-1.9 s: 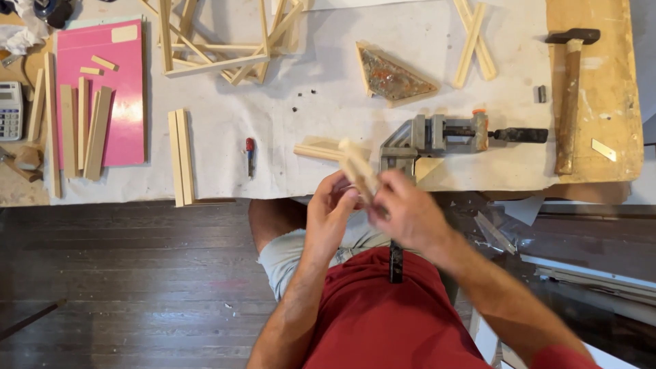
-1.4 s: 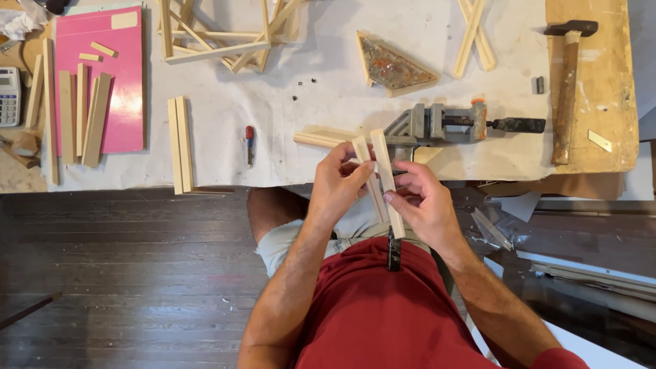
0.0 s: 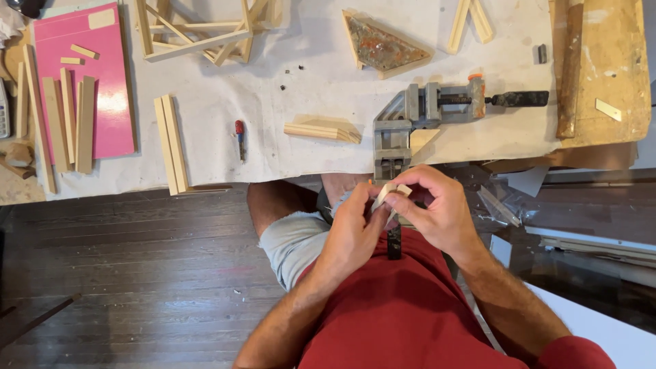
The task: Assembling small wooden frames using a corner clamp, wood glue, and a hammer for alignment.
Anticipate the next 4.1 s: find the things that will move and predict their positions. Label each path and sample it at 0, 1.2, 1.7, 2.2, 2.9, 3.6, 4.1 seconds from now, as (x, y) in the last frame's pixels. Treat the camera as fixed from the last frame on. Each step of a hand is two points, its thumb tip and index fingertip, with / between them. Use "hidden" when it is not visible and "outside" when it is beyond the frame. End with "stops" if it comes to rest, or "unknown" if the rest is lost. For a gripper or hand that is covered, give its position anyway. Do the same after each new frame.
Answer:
pale wooden strip with mitered ends: (383, 199) (381, 214) (376, 214) (372, 217) (380, 203) (389, 187) (390, 188)
pale wooden strip with mitered ends: (396, 200) (389, 218) (385, 225) (380, 226) (390, 207) (398, 188) (399, 189)
left hand: (390, 205)/(387, 196) (377, 205)/(376, 202) (264, 186)/(285, 217) (371, 210)/(368, 193) (397, 238)/(362, 177) (373, 203)/(373, 177) (374, 204)/(372, 173)
right hand: (387, 196)/(392, 182) (390, 204)/(394, 189) (404, 192)/(408, 179) (394, 201)/(399, 186) (395, 193)/(402, 180) (393, 186)/(398, 173) (394, 186)/(401, 172)

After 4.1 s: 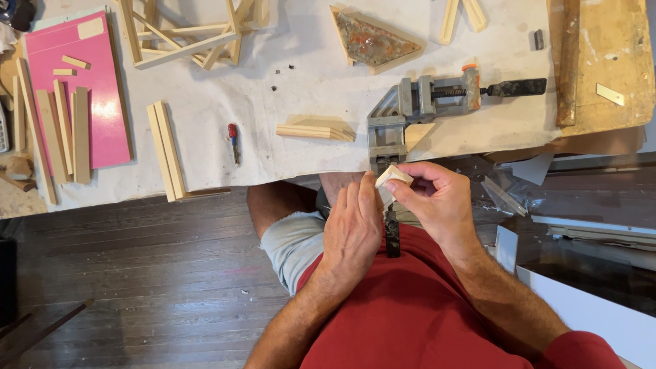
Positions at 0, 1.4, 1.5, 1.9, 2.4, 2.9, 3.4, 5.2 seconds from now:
pale wooden strip with mitered ends: (387, 187) (367, 235) (367, 236) (366, 236) (367, 237) (366, 237) (367, 236) (356, 213)
pale wooden strip with mitered ends: (397, 188) (380, 233) (379, 233) (379, 234) (380, 234) (379, 234) (380, 235) (361, 213)
left hand: (372, 203)/(369, 173) (397, 237)/(394, 234) (394, 234)/(394, 232) (389, 226)/(397, 232) (387, 226)/(400, 229) (388, 228)/(402, 228) (389, 230)/(403, 230) (377, 226)/(375, 211)
right hand: (391, 185)/(399, 170) (380, 201)/(380, 194) (380, 200)/(382, 195) (381, 205)/(382, 200) (382, 205)/(382, 200) (388, 197)/(390, 180) (388, 198)/(392, 184) unknown

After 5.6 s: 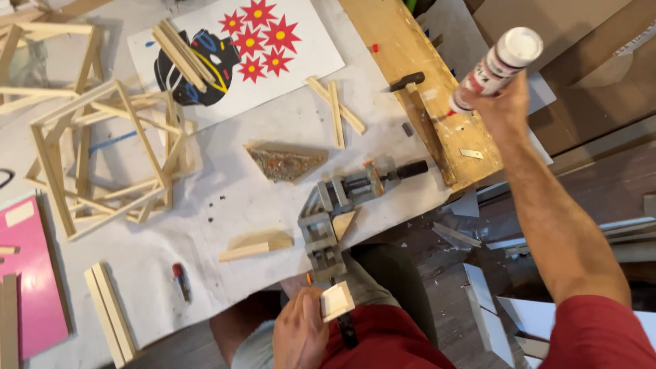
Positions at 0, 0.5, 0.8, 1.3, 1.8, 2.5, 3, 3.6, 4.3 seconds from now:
pale wooden strip with mitered ends: (333, 297) (290, 317) (283, 329) (286, 337) (293, 337) (295, 337) (298, 337) stops
pale wooden strip with mitered ends: (338, 305) (295, 304) (289, 315) (293, 320) (301, 321) (304, 320) (306, 319) (307, 320) (308, 325)
white glue bottle with red nozzle: (496, 68) (501, 185) (473, 232) (481, 307) (485, 305) (480, 304) (491, 298) (485, 316) (488, 280)
left hand: (312, 302)/(319, 298) (298, 291)/(299, 291) (286, 299)/(293, 300) (288, 303)/(297, 312) (293, 304)/(302, 316) (298, 302)/(305, 318) (300, 301)/(307, 315) (297, 304)/(307, 320) (299, 305)/(308, 323)
right hand: (462, 93)/(499, 62) (530, 194)/(509, 150) (487, 254)/(450, 207) (505, 335)/(497, 262) (506, 344)/(500, 260) (510, 348)/(493, 270) (515, 327)/(466, 241) (524, 351)/(502, 270) (502, 278)/(462, 259)

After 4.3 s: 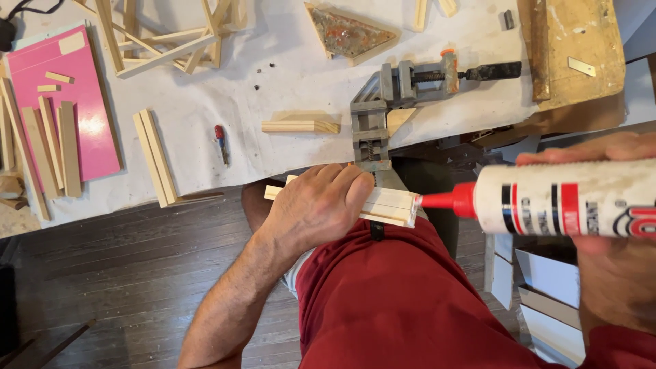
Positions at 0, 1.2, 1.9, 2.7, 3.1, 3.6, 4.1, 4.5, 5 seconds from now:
pale wooden strip with mitered ends: (340, 207) (339, 208) (338, 201) (369, 188) (374, 177) (356, 163) (327, 186) (349, 184) (345, 195)
pale wooden strip with mitered ends: (353, 194) (349, 194) (349, 187) (404, 154) (402, 130) (378, 154) (518, 73) (584, 1) (559, 16)
white glue bottle with red nozzle: (561, 200) (556, 192) (547, 212) hidden hidden hidden outside outside hidden
left hand: (347, 173)/(353, 192) (345, 177)/(352, 195) (345, 170)/(351, 181) (382, 168)/(380, 176) (382, 153)/(384, 164) (382, 165)/(391, 172) (355, 186)/(363, 168) (350, 198)/(356, 196) (357, 196)/(366, 184)
right hand: (586, 197)/(533, 176) (592, 240)/(575, 148) (585, 267)/(546, 167) unknown

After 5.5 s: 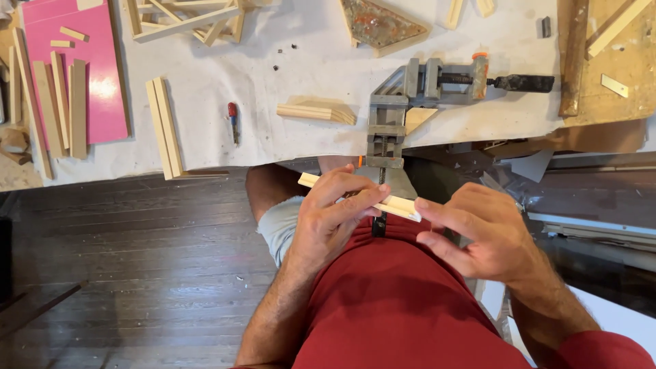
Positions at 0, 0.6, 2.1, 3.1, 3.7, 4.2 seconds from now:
pale wooden strip with mitered ends: (360, 197) (361, 198) (387, 196) (379, 186) (383, 180) (385, 180)
left hand: (380, 206)/(386, 191) (377, 205)/(385, 190) (377, 204)/(387, 183) (374, 186)/(385, 178) (382, 187)/(391, 183) (379, 188)/(389, 189)
right hand: (421, 230)/(419, 207) (405, 243)/(410, 201) (442, 248)/(446, 176) (465, 196)/(410, 148) (452, 195)/(406, 150) (440, 204)/(408, 152)

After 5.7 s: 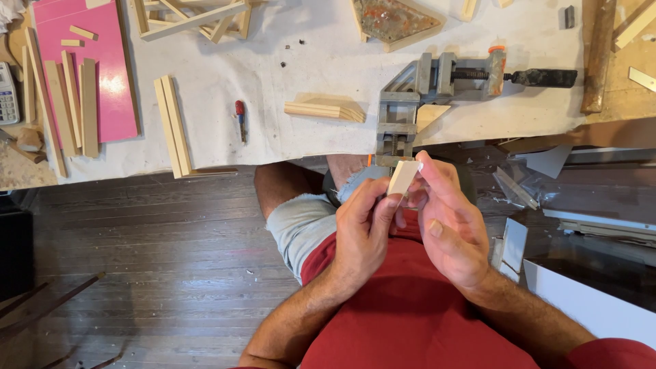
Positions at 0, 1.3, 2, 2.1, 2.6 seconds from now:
right hand: (430, 226)/(423, 154) (431, 219)/(423, 150) (415, 217)/(424, 149) (415, 215)/(425, 148) (489, 168)/(462, 124)

